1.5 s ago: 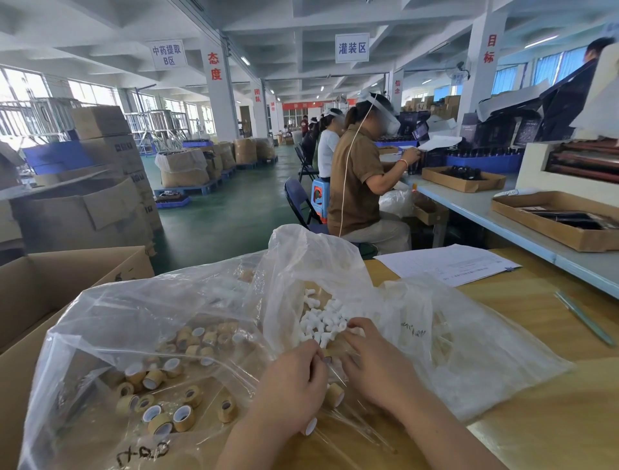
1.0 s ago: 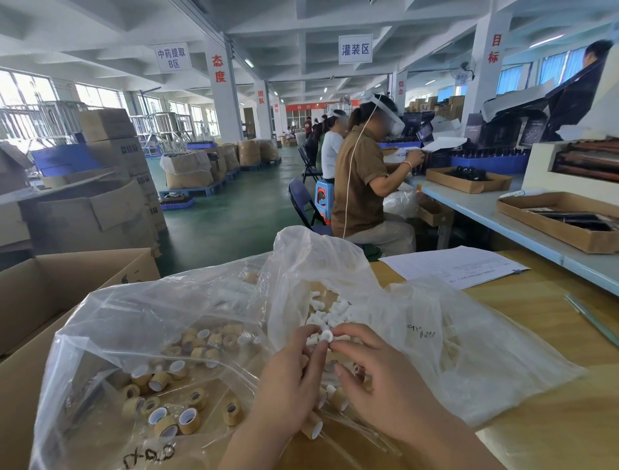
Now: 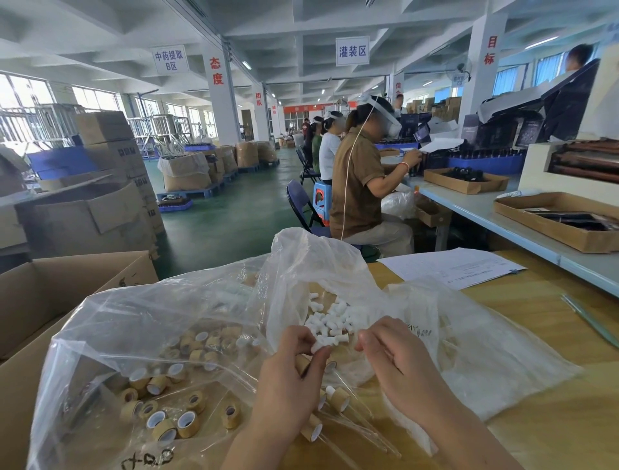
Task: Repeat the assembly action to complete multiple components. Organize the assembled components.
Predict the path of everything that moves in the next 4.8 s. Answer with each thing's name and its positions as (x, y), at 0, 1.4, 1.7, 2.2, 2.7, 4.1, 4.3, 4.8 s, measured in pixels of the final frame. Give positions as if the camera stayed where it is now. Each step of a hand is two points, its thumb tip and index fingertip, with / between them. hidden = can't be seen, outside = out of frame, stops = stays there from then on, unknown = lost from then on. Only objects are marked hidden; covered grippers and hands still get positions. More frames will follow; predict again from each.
tan dropper collar: (302, 364) (307, 371) (306, 373) (306, 372) (305, 373) (306, 374) (305, 370) (302, 345)
white rubber dropper bulb: (320, 343) (329, 354) (329, 359) (327, 362) (326, 364) hidden hidden (327, 350)
clear dropper tube: (356, 339) (345, 354) (343, 359) (342, 362) (340, 364) (340, 366) (339, 360) (341, 351)
left hand: (330, 347)/(319, 338) (333, 356)/(346, 348) (332, 360)/(343, 355) (331, 359)/(350, 358) (330, 360)/(339, 371) (328, 359)/(338, 380) (329, 346)/(335, 373) (305, 345)/(308, 315)
right hand: (365, 329)/(350, 348) (349, 356)/(352, 376) (349, 360)/(361, 380) (347, 361)/(350, 373) (346, 366)/(347, 374) (341, 365)/(336, 371) (344, 359)/(335, 358) (344, 356)/(337, 352)

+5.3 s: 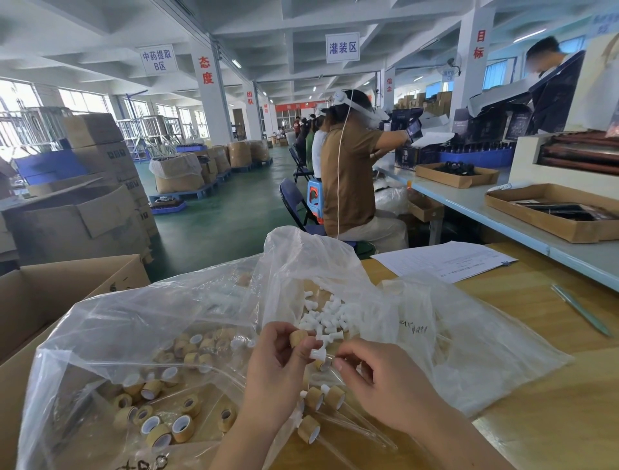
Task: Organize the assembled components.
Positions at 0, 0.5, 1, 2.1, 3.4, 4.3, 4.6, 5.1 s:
tan dropper collar: (299, 339) (318, 345) (329, 349) (333, 370) (333, 369) (345, 345) (343, 365) (342, 367)
white rubber dropper bulb: (318, 355) (318, 350) (318, 346) hidden hidden (335, 338) (335, 360) (333, 364)
clear dropper tube: (332, 358) (334, 351) (341, 354) hidden hidden (362, 358) (363, 365) (364, 376)
left hand: (312, 337)/(302, 334) (304, 337)/(314, 341) (319, 346)/(323, 343) (328, 348)/(323, 372) (326, 341)/(315, 381) (212, 354)/(211, 371) (222, 352)/(198, 324) (201, 360)/(169, 361)
right hand: (333, 360)/(332, 362) (336, 355)/(333, 359) (336, 357)/(333, 357) (320, 380)/(320, 372) (322, 375)/(330, 390) (339, 350)/(330, 322) (342, 347)/(335, 318) (445, 343)/(440, 338)

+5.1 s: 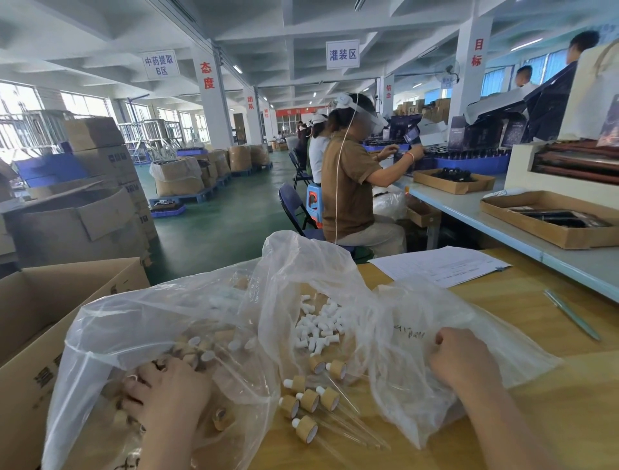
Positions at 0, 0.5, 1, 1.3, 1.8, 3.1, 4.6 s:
white rubber dropper bulb: hidden hidden hidden hidden (318, 325) (303, 353) (305, 367)
clear dropper tube: hidden hidden (423, 294) (362, 338) (363, 352) (324, 355) (321, 366)
left hand: (199, 361)/(167, 362) (172, 389)/(176, 372) (200, 345)/(200, 343) (305, 343)/(301, 365) (322, 321)/(320, 309) (314, 356)/(311, 341) (309, 368)/(317, 365)
right hand: (438, 346)/(433, 342) (430, 338)/(427, 336) (424, 294)/(422, 293) (354, 334)/(351, 326) (353, 344)/(353, 342) (334, 355)/(351, 376) (330, 363)/(333, 371)

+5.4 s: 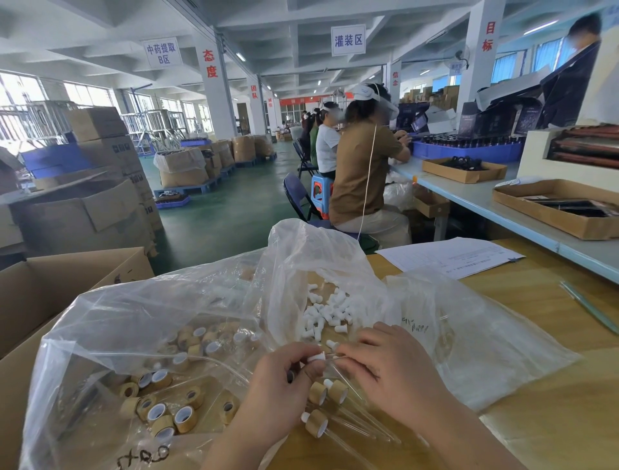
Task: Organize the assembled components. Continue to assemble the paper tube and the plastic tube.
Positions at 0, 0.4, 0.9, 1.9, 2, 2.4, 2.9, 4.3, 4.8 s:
tan dropper collar: (293, 373) (299, 359) (302, 345) (326, 349) (327, 351) (331, 364) (335, 370) (335, 369) (332, 365)
white rubber dropper bulb: (316, 358) (330, 331) (310, 354) (313, 345) (315, 347) hidden hidden hidden hidden
clear dropper tube: (333, 356) (347, 333) (329, 357) (343, 356) (345, 356) hidden hidden hidden (349, 368)
left hand: (323, 358)/(331, 356) (302, 362)/(317, 332) (304, 345)/(311, 337) (313, 350)/(320, 346) (315, 351)/(321, 350) (323, 347)/(330, 370) (327, 348)/(334, 384) (322, 347)/(327, 380) (321, 351)/(322, 369)
right hand: (336, 356)/(334, 359) (351, 337)/(343, 336) (333, 360)/(339, 371) (332, 364)/(329, 340) (330, 372)/(328, 323) (320, 384)/(310, 345) (329, 377)/(339, 382) (320, 374)/(326, 390) (341, 352)/(367, 376)

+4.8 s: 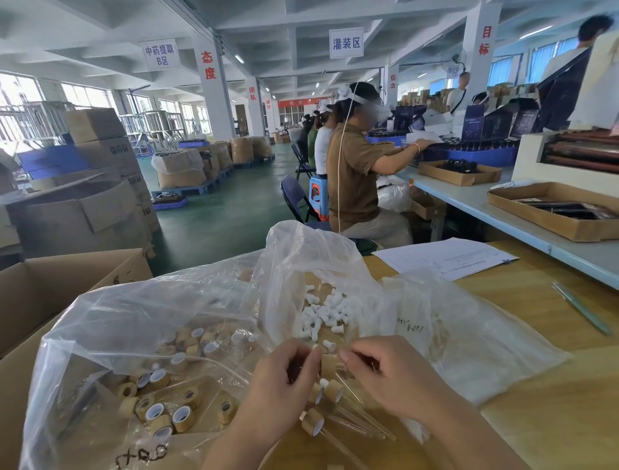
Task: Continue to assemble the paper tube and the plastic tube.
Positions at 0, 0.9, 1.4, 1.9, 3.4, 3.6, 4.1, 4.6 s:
tan dropper collar: (329, 364) (326, 363) (315, 366) stops
clear dropper tube: (345, 367) (343, 366) (342, 383) stops
left hand: (318, 351)/(319, 368) (321, 360)/(330, 356) (208, 359)/(211, 359) (206, 367)/(180, 330) (305, 355)/(306, 339) (302, 356)/(314, 351) (306, 360)/(314, 360) (309, 355)/(314, 342)
right hand: (337, 352)/(363, 375) (335, 352)/(356, 381) (347, 343)/(343, 347) (422, 343)/(435, 357) (334, 348)/(340, 366) (336, 349)/(338, 355) (331, 327)/(338, 336) (325, 322)/(337, 334)

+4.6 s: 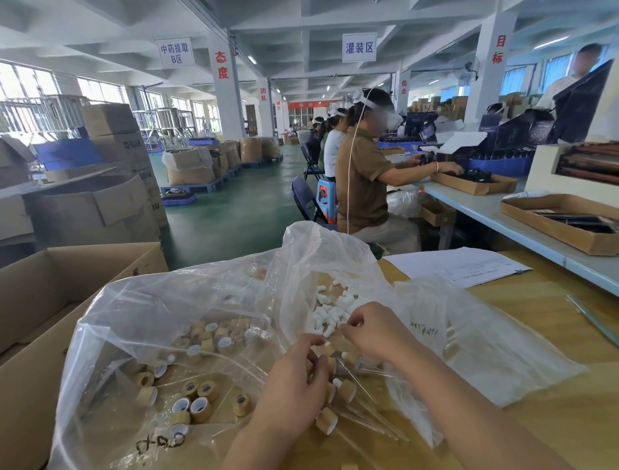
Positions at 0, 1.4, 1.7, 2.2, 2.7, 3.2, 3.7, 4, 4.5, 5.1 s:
tan dropper collar: hidden (309, 367) (308, 367) (308, 371) (303, 367) (302, 369) (306, 355) (311, 361) (319, 369) (337, 367)
white rubber dropper bulb: (342, 327) (335, 352) (332, 353) (331, 361) (326, 357) (324, 358) (340, 336) (331, 363) (330, 368) hidden
clear dropper tube: hidden (351, 356) (349, 355) (349, 359) (344, 356) (342, 357) (357, 339) (349, 365) (344, 368) hidden
left hand: (326, 354)/(331, 342) (332, 357)/(347, 345) (330, 355)/(341, 347) (331, 359)/(340, 359) (325, 356)/(335, 354) (326, 353)/(339, 362) (319, 364)/(315, 321) (312, 368)/(326, 334) (320, 368)/(323, 318) (341, 351)/(327, 308)
right hand: (340, 323)/(351, 336) (357, 355)/(371, 379) (355, 356)/(376, 377) (357, 358)/(383, 379) (351, 356)/(364, 369) (346, 356)/(357, 371) (363, 345)/(368, 359) (349, 362)/(366, 388) (342, 371)/(368, 393) (327, 379)/(325, 350)

